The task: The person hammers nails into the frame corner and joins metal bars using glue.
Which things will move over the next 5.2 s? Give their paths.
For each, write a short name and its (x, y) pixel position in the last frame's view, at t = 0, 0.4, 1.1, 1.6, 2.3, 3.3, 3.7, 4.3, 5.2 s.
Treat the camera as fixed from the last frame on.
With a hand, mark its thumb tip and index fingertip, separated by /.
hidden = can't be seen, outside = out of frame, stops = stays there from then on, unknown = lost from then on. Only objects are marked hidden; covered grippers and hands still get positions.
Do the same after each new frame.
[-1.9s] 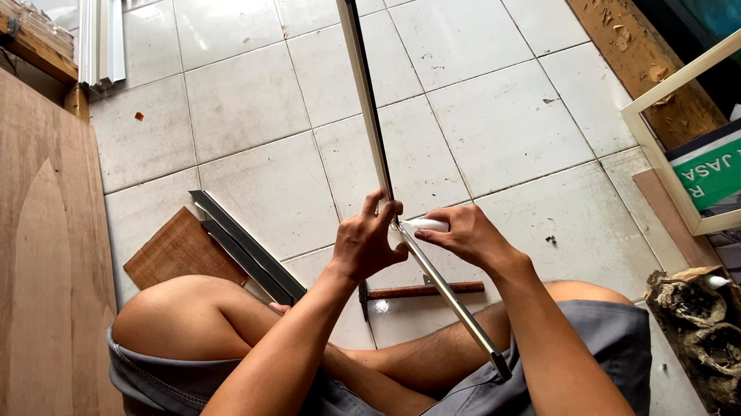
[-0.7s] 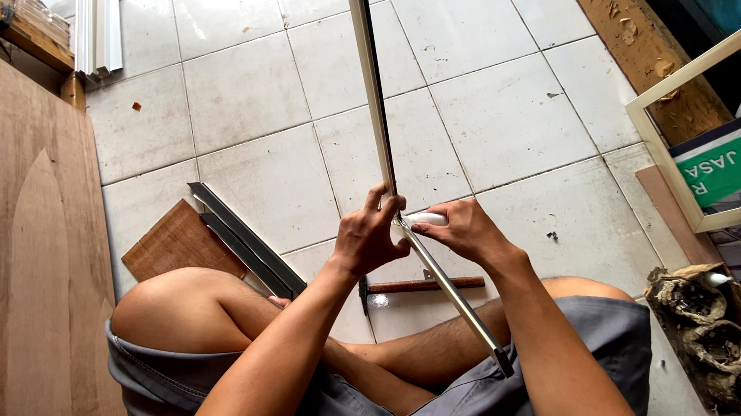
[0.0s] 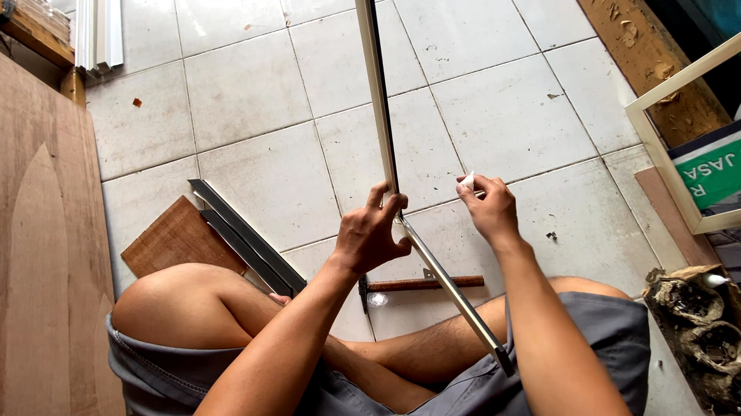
L-shaped frame corner: (399, 215) (400, 215) (388, 214) (406, 220) (411, 219) (393, 213) (379, 218) (392, 223) (391, 223)
small white glue bottle: (468, 184) (461, 190) (461, 191) hidden hidden (462, 180) (450, 179) (414, 231) (412, 230)
left hand: (402, 242)/(402, 207) (402, 241)/(401, 205) (410, 231)/(395, 185) (390, 189)/(366, 172) (392, 186)/(376, 171) (345, 195)/(334, 191) (332, 197)/(325, 195) (343, 204)/(336, 205) (343, 203)/(337, 204)
right hand: (459, 188)/(462, 179) (457, 198)/(458, 183) (428, 207)/(415, 200) (454, 185)/(435, 186) (443, 184)/(419, 200) (458, 192)/(466, 178) (442, 186)/(457, 181) (409, 236)/(414, 234) (407, 237)/(409, 235)

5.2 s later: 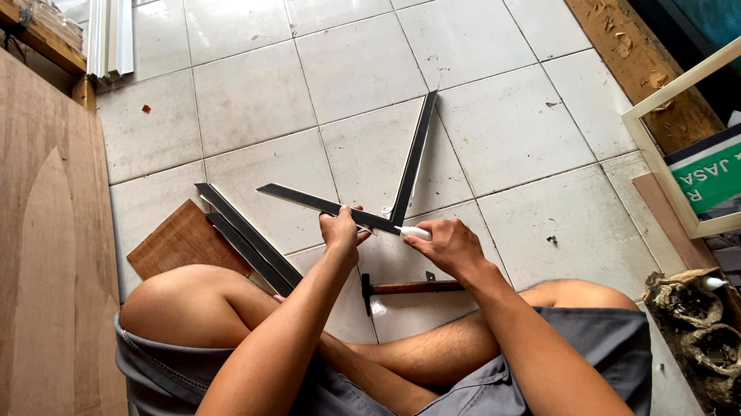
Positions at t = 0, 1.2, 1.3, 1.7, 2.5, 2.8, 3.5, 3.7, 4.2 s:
L-shaped frame corner: (394, 226) (394, 226) (394, 225) (399, 217) (403, 218) (408, 208) (402, 195) stops
small white glue bottle: (416, 232) (417, 234) (419, 234) (480, 186) (489, 193) stops
long mitred frame strip: (250, 236) (250, 236) (250, 236) (250, 236) (250, 236) (250, 236) (250, 236) (270, 225) (289, 221)
left hand: (347, 207)/(341, 209) (347, 207)/(339, 208) (347, 207)/(339, 209) (349, 201)/(345, 204) (420, 220)/(403, 197) (405, 204)/(389, 202) (336, 183)/(330, 170) (340, 190)/(327, 174) (338, 194)/(321, 179)
right hand: (411, 239)/(413, 238) (414, 240)/(418, 241) (414, 239)/(419, 243) (475, 191)/(480, 191) (397, 221)/(404, 234) (423, 186)/(424, 201) (322, 309)/(322, 294) (341, 280)/(349, 269) (369, 244)/(366, 235)

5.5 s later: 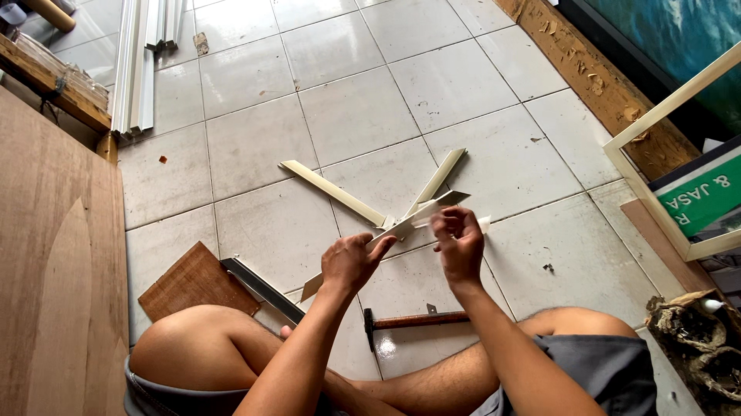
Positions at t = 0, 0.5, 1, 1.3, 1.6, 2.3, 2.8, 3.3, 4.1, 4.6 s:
long mitred frame strip: (386, 239) (362, 249) (346, 223) (338, 223) (338, 223) (338, 223) (338, 223) (338, 223) (338, 223) (336, 246)
short mitred frame strip: (264, 291) (264, 291) (264, 291) (270, 283) (309, 296) (352, 210) (364, 212) (417, 175) (438, 178) (411, 173)
left hand: (391, 238)/(374, 256) (372, 218)/(342, 205) (372, 216)/(346, 205) (352, 210)/(334, 202) (352, 213)/(340, 204) (379, 226)/(385, 225) (393, 237)/(393, 233) (399, 217)/(400, 208) (402, 237)/(391, 204) (414, 269)/(408, 250)
right hand: (431, 212)/(444, 212) (425, 245)/(417, 254) (414, 248)/(426, 245) (345, 316)/(345, 303) (367, 301)/(365, 281) (389, 255)/(383, 245) (394, 245)/(404, 238) (419, 236)/(423, 243) (432, 237)/(440, 244) (423, 244)/(428, 250)

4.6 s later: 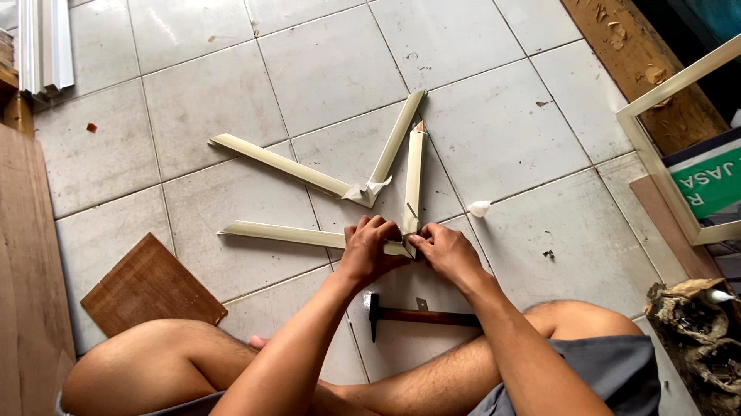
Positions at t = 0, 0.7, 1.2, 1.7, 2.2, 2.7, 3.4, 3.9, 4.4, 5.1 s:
left hand: (405, 263)/(398, 242) (403, 264)/(397, 242) (405, 262)/(398, 243) (402, 262)/(397, 243) (401, 261)/(395, 241) (402, 261)/(395, 241) (403, 262)/(403, 235) (402, 259)/(412, 235) stops
right hand: (416, 237)/(421, 241) (414, 234)/(421, 251) (411, 236)/(417, 258) (410, 235)/(414, 256) (411, 232)/(417, 253) (408, 233)/(415, 253) (407, 233)/(413, 251) (407, 251)/(413, 264) (407, 250)/(410, 262) (409, 242)/(408, 260)

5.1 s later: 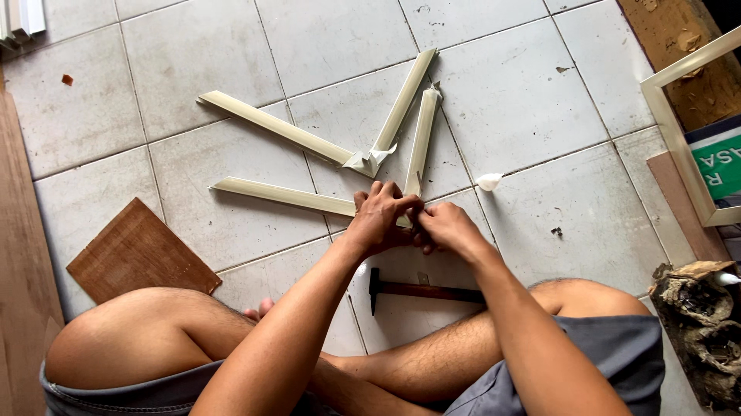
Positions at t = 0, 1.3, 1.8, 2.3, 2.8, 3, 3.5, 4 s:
small white glue bottle: (489, 181) (476, 242) (436, 245) (432, 246) stops
left hand: (407, 237)/(419, 208) (403, 236)/(412, 221) stops
right hand: (414, 214)/(412, 233) (470, 251)/(470, 232) (439, 256)/(443, 246) (436, 253)/(441, 248) (433, 254)/(440, 248) stops

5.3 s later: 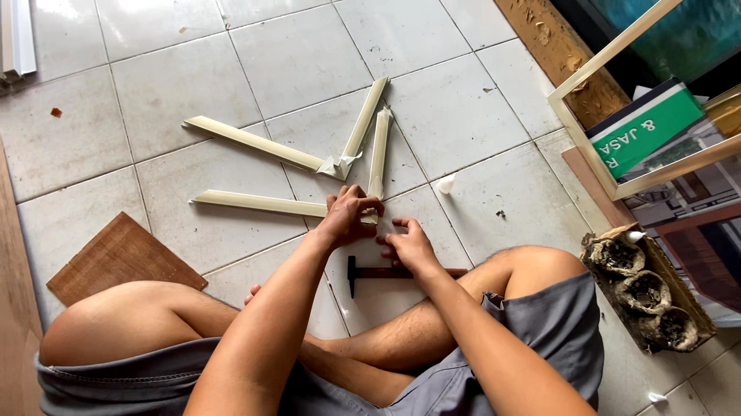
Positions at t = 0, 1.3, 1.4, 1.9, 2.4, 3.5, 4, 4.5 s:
long mitred frame strip: (285, 206) (283, 210) (283, 210) (282, 210) (288, 211) (302, 91) (313, 68) (305, 76)
short mitred frame strip: (379, 158) (376, 159) (376, 159) (376, 159) (382, 162) (457, 202) (451, 240) (446, 259)
left hand: (373, 228)/(378, 215) (333, 372)/(296, 366) (330, 358)/(285, 348) (357, 235)/(351, 204) (362, 224)/(356, 207) (351, 181)/(340, 154) (355, 203)/(331, 142) (369, 213)/(376, 174)
right hand: (385, 238)/(390, 223) (381, 233)/(381, 227) (381, 232)/(382, 226) (402, 204)/(394, 208) (391, 196)/(386, 199) (372, 211)/(382, 205) (375, 207)/(380, 194) (375, 208)/(377, 183)

